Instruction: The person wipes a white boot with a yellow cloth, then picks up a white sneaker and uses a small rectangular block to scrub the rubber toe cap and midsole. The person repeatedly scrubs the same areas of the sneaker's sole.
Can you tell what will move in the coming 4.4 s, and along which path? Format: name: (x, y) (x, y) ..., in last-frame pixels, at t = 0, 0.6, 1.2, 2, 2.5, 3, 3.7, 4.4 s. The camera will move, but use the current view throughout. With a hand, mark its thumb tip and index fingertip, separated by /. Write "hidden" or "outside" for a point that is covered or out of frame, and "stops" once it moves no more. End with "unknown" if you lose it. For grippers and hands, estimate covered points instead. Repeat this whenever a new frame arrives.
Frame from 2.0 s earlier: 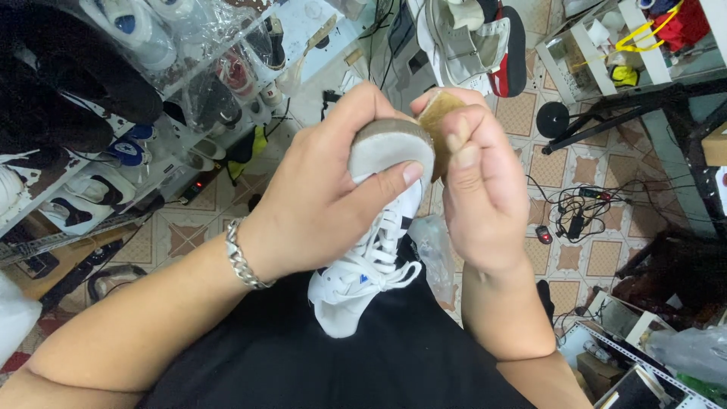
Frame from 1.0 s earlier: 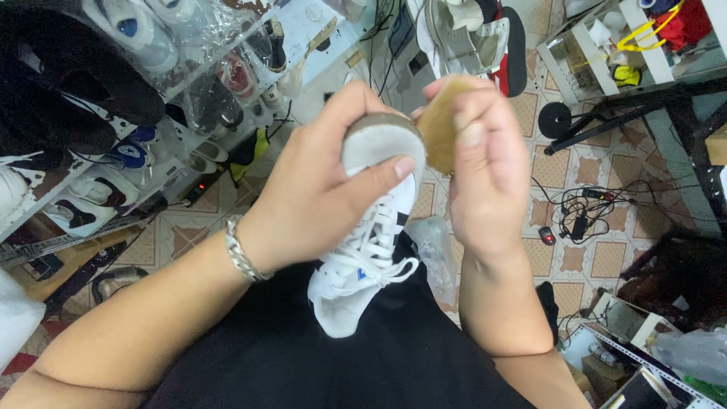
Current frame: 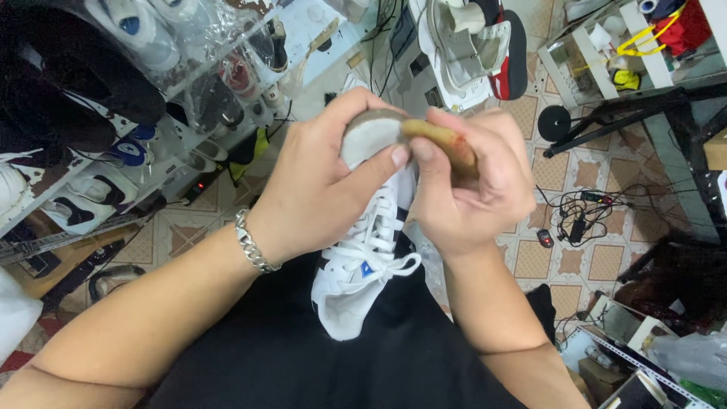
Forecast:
white sneaker with black stripes: (370, 227) (365, 227) (369, 224) (372, 224) (366, 212) (358, 217) (345, 215) (335, 215)
tan rectangular scrubbing block: (441, 143) (445, 160) (442, 138) (446, 146) (485, 162) (435, 189) (429, 193) (421, 190)
left hand: (407, 149)/(398, 130) (400, 149)/(399, 132) (406, 150)/(398, 131) (412, 153)/(415, 135) (408, 145)/(391, 128) (389, 140)/(363, 140) (371, 139)/(357, 140) (355, 137)/(335, 141)
right hand: (424, 132)/(435, 113) (424, 155)/(437, 139) (421, 127)/(438, 108) (435, 133)/(445, 127) (471, 158)/(481, 139) (420, 183)/(436, 179) (418, 190)/(425, 186) (408, 185)/(419, 179)

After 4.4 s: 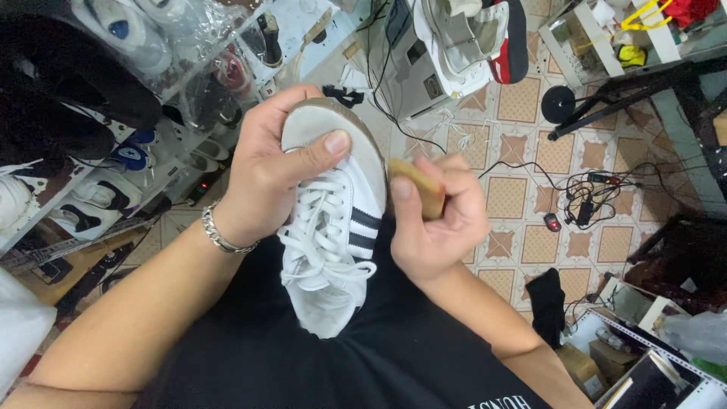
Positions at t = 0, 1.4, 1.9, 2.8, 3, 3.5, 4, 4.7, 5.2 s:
white sneaker with black stripes: (332, 216) (345, 213) (327, 201) (341, 209) (349, 227) (340, 206) (345, 218) (343, 223) (347, 225)
tan rectangular scrubbing block: (418, 186) (459, 141) (414, 165) (417, 160) (429, 112) (429, 177) (425, 183) (428, 190) (432, 184)
left hand: (348, 136)/(328, 142) (383, 177)/(365, 124) (363, 165)/(329, 116) (371, 167)/(346, 116) (385, 195)/(374, 136) (383, 155)/(355, 123) (389, 165)/(366, 136) (390, 173)/(366, 149) (396, 177)/(372, 155)
right hand: (404, 182)/(417, 175) (450, 127)/(466, 121) (402, 163)/(413, 135) (392, 152)/(402, 126) (407, 102)/(415, 79) (407, 170)/(412, 160) (406, 176)/(406, 168) (407, 184)/(404, 181) (412, 178)/(408, 173)

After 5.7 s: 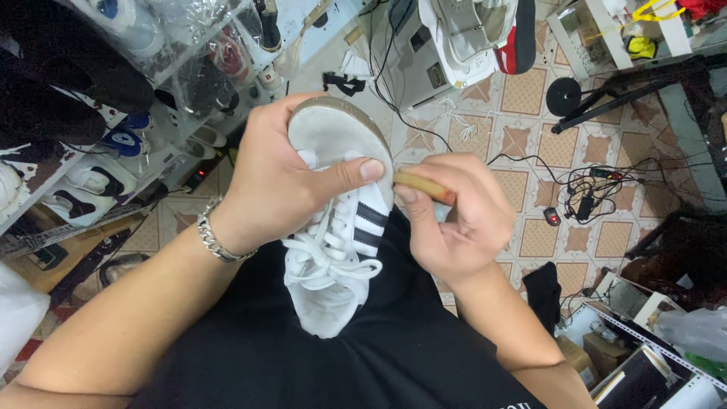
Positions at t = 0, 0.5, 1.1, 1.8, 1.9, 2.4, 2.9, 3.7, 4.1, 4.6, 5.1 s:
white sneaker with black stripes: (337, 216) (338, 217) (337, 217) (347, 214) (346, 212) (329, 208) (337, 206) (354, 215) (345, 206) (353, 204) (364, 197)
tan rectangular scrubbing block: (425, 186) (425, 167) (427, 174) (434, 170) (435, 160) (418, 190) (453, 152) (438, 115) (449, 140) (431, 110) (504, 119)
left hand: (387, 168)/(364, 143) (387, 167)/(365, 140) (386, 167)/(364, 142) (396, 167)/(378, 142) (400, 165)/(374, 135) (378, 157)/(358, 131) (387, 166)/(362, 123) (408, 167)/(379, 126) (397, 154)/(368, 118) (398, 158)/(344, 75) (394, 138)/(414, 58)
right hand: (404, 185)/(406, 173) (401, 161)/(402, 152) (405, 164)/(401, 166) (414, 163)/(408, 162) (412, 151)/(406, 151) (400, 183)/(396, 179) (410, 177)/(415, 143) (433, 150)/(423, 165) (424, 147)/(424, 146) (424, 138)/(422, 158) (484, 117)/(516, 105)

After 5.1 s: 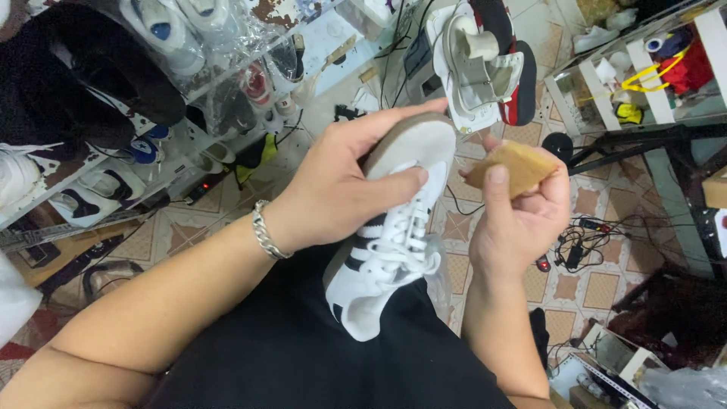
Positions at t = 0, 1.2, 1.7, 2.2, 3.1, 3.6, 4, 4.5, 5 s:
white sneaker with black stripes: (389, 225) (401, 270) (399, 243) (398, 250) (392, 251) (388, 251) (399, 241) stops
tan rectangular scrubbing block: (513, 168) (478, 193) (466, 191) (483, 176) (459, 180) (434, 202) (500, 128) (506, 131) (509, 134)
left hand: (421, 176)/(444, 111) (449, 201)/(480, 147) (441, 156)/(474, 142) (439, 170)/(463, 155) (425, 167)/(449, 152) (419, 166)/(441, 153) (418, 154)/(423, 169) (408, 190)/(422, 148) (397, 194)/(394, 187)
right hand: (497, 165)/(525, 157) (452, 183)/(468, 168) (465, 190)/(450, 175) (479, 173)/(468, 170) (447, 180)/(441, 181) (438, 191)/(416, 211) (495, 124)/(485, 111) (505, 130)/(498, 116) (506, 138)/(501, 116)

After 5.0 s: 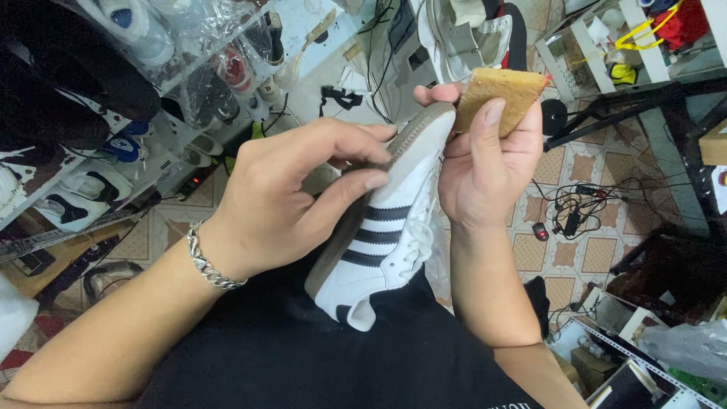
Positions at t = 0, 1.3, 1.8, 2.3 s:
white sneaker with black stripes: (386, 218) (344, 217) (317, 219) (258, 213)
tan rectangular scrubbing block: (499, 101) (411, 91) (389, 84) (369, 80)
left hand: (382, 174)/(378, 167) (300, 137)/(306, 148) (266, 129)/(265, 136) (217, 129)/(234, 90)
right hand: (495, 105)/(489, 83) (405, 93)/(401, 78) (383, 88)/(381, 69) (359, 79)/(410, 27)

